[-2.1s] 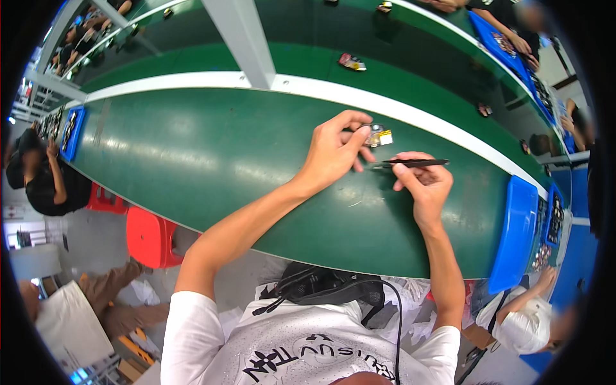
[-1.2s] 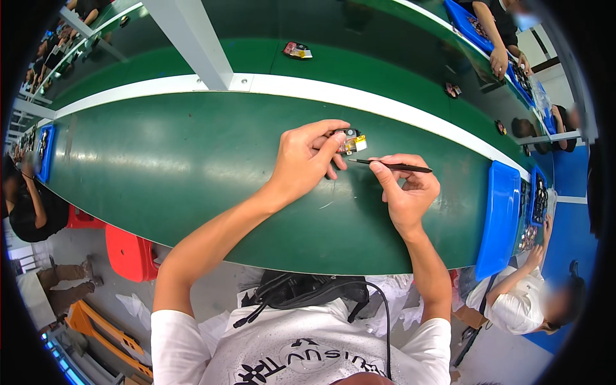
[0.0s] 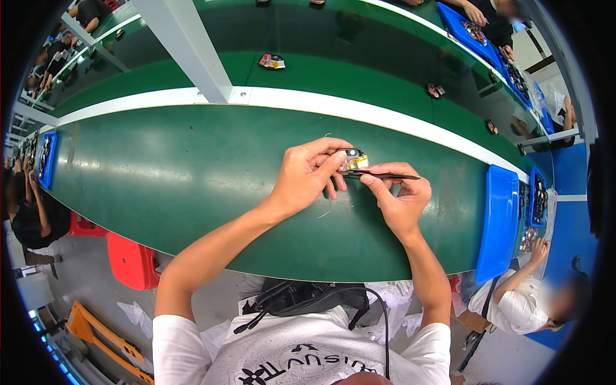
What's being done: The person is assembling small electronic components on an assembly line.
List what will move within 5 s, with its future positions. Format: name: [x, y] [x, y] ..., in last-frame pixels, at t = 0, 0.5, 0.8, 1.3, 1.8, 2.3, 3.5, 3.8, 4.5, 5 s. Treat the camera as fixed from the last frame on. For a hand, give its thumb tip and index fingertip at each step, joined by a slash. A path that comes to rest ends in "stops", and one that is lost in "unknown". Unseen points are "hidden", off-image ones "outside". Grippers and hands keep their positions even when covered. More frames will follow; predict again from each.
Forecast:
black tweezers: [381, 175] [381, 183] [382, 190] [367, 194] [372, 186] [386, 183] [384, 180] [393, 171] [401, 174] [406, 171]
small black electronic module with battery: [353, 161] [355, 166] [358, 169] [351, 170] [356, 169] [359, 157] [275, 61] stops
small black electronic module with battery: [435, 90] [435, 90] [435, 90] [435, 90] [435, 90] [435, 90] [399, 84] [386, 127] [376, 170] [377, 169]
left hand: [342, 155]/[350, 149] [343, 156]/[352, 155] [349, 165]/[355, 158] [344, 168]/[348, 159] [342, 159]/[347, 153] [343, 145]/[345, 138] [387, 75]/[380, 75] [363, 113]/[360, 111] [361, 159]/[360, 155] [368, 155]/[367, 147]
right hand: [364, 175]/[372, 168] [365, 181]/[373, 178] [367, 184]/[372, 185] [358, 189]/[358, 192] [361, 182]/[365, 184] [372, 179]/[381, 181] [373, 179]/[381, 179] [376, 173]/[384, 169] [392, 175]/[399, 170] [400, 171]/[403, 165]

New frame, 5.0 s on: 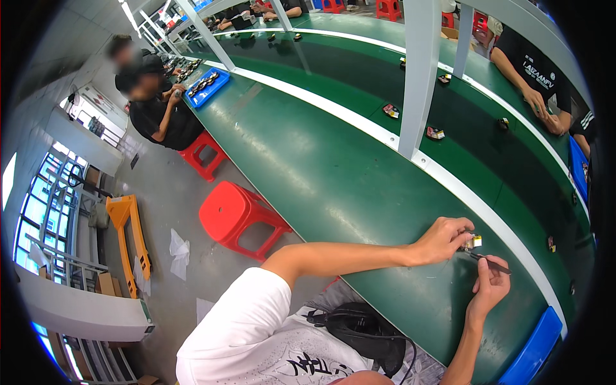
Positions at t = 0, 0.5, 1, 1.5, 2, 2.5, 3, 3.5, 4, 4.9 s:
black tweezers: [487, 262] [486, 265] [486, 265] [488, 265] [489, 267] [485, 270] [485, 270] [482, 271] [481, 274] [472, 278]
left hand: [469, 234]/[471, 229] [466, 239]/[470, 234] [468, 242]/[472, 238] [469, 246]/[474, 239] [468, 245]/[471, 246] [469, 244]/[472, 246] [469, 244]/[473, 245] [467, 241]/[472, 241] [468, 243]/[473, 244] [463, 248]/[467, 242]
right hand: [483, 260]/[488, 256] [480, 261]/[486, 261] [478, 262]/[484, 261] [479, 261]/[483, 260] [478, 262]/[484, 262] [475, 264]/[481, 263] [475, 263]/[481, 263] [472, 265]/[480, 263] [471, 266]/[477, 266] [466, 267]/[468, 269]

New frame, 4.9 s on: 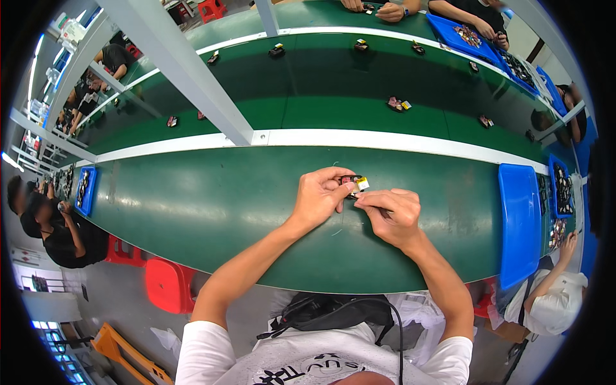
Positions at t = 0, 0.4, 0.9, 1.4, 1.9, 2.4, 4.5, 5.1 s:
black tweezers: [375, 206] [372, 202] [382, 190] [375, 190] [388, 185] [393, 181] [389, 182] [399, 186]
small black electronic module with battery: [354, 185] [353, 182] [310, 102] [295, 105] stops
small black electronic module with battery: [398, 104] [398, 104] [398, 104] [398, 107] [397, 110] [367, 192] [379, 190] [373, 187]
left hand: [350, 184]/[352, 175] [350, 182]/[353, 175] [304, 100]/[296, 92] [371, 93]/[367, 85] [369, 100]/[362, 100] [351, 178]/[351, 177] [347, 182]/[352, 180] [353, 181]/[362, 177]
right hand: [362, 201]/[362, 203] [363, 199]/[365, 198] [366, 191]/[372, 186] [365, 192]/[372, 188] [372, 190]/[379, 184] [379, 185]/[384, 182] [367, 190]/[370, 184] [380, 190]/[386, 185]

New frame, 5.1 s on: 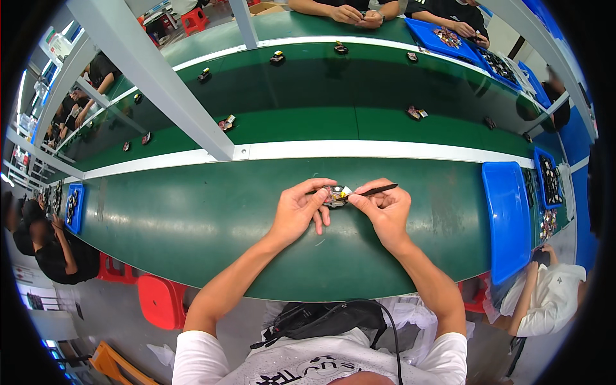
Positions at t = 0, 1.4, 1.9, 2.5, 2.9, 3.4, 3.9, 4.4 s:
black tweezers: [371, 192] [368, 197] [365, 205] [359, 221] [355, 206] [363, 190] [364, 191] [376, 179]
small black electronic module with battery: [337, 195] [335, 196] [335, 196] [333, 199] [324, 185] [296, 144] [274, 113] [274, 113]
small black electronic module with battery: [417, 113] [417, 113] [417, 113] [417, 113] [417, 113] [417, 113] [371, 110] [346, 163]
left hand: [325, 190]/[334, 185] [328, 194]/[333, 184] [329, 194]/[335, 184] [330, 200]/[331, 189] [321, 185]/[321, 177] [298, 92]/[284, 86] [362, 104]/[354, 101] [330, 152]/[328, 154]
right hand: [352, 196]/[357, 191] [351, 200]/[356, 197] [348, 207]/[354, 201] [344, 214]/[345, 216] [343, 206]/[347, 203] [354, 191]/[360, 186] [354, 191]/[360, 186] [361, 181]/[367, 177]

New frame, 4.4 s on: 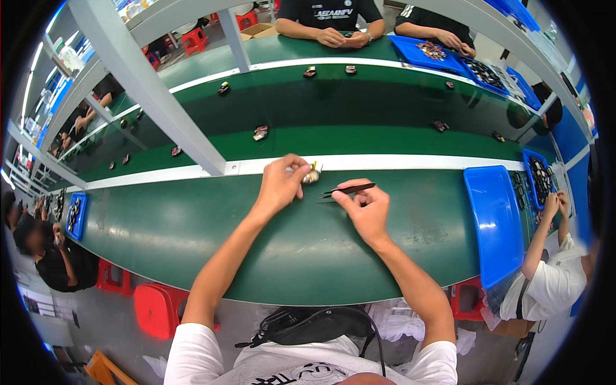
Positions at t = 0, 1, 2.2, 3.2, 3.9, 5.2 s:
black tweezers: [350, 190] [343, 202] [345, 201] [343, 214] [341, 211] [331, 231]
small black electronic module with battery: [311, 173] [308, 204] [314, 205] [316, 206] [316, 206] [315, 215]
left hand: [308, 167]/[307, 169] [309, 205]/[308, 198] [308, 203]/[312, 197] [308, 203]/[316, 196] [308, 202]/[314, 195] [311, 213]/[312, 206]
right hand: [336, 193]/[342, 188] [327, 207]/[334, 201] [330, 205]/[334, 200] [329, 214]/[333, 212] [327, 213]/[333, 208] [320, 228]/[317, 228]

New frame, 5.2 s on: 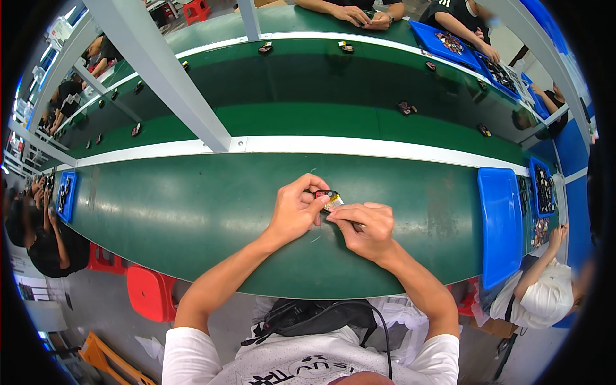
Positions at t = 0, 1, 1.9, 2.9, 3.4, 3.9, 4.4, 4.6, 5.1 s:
black tweezers: [348, 220] [354, 181] [354, 184] [372, 185] [369, 186] [370, 182] [373, 184] [373, 185] [372, 191]
small black electronic module with battery: [329, 200] [287, 98] [249, 102] stops
small black electronic module with battery: [407, 108] [407, 108] [400, 114] [338, 183] [349, 187] stops
left hand: [326, 198]/[326, 191] [291, 74]/[283, 70] [374, 107]/[367, 103] [323, 178]/[323, 170] [330, 184]/[332, 175] [334, 187]/[338, 176] [332, 185]/[335, 173] [331, 182]/[338, 176] [333, 179]/[339, 173]
right hand: [336, 215]/[335, 217] [343, 181]/[350, 178] [343, 185]/[349, 181] [356, 186]/[362, 183] [354, 189]/[359, 183] [357, 186]/[360, 181] [358, 187]/[362, 182] [357, 191]/[361, 184] [358, 194]/[362, 190]

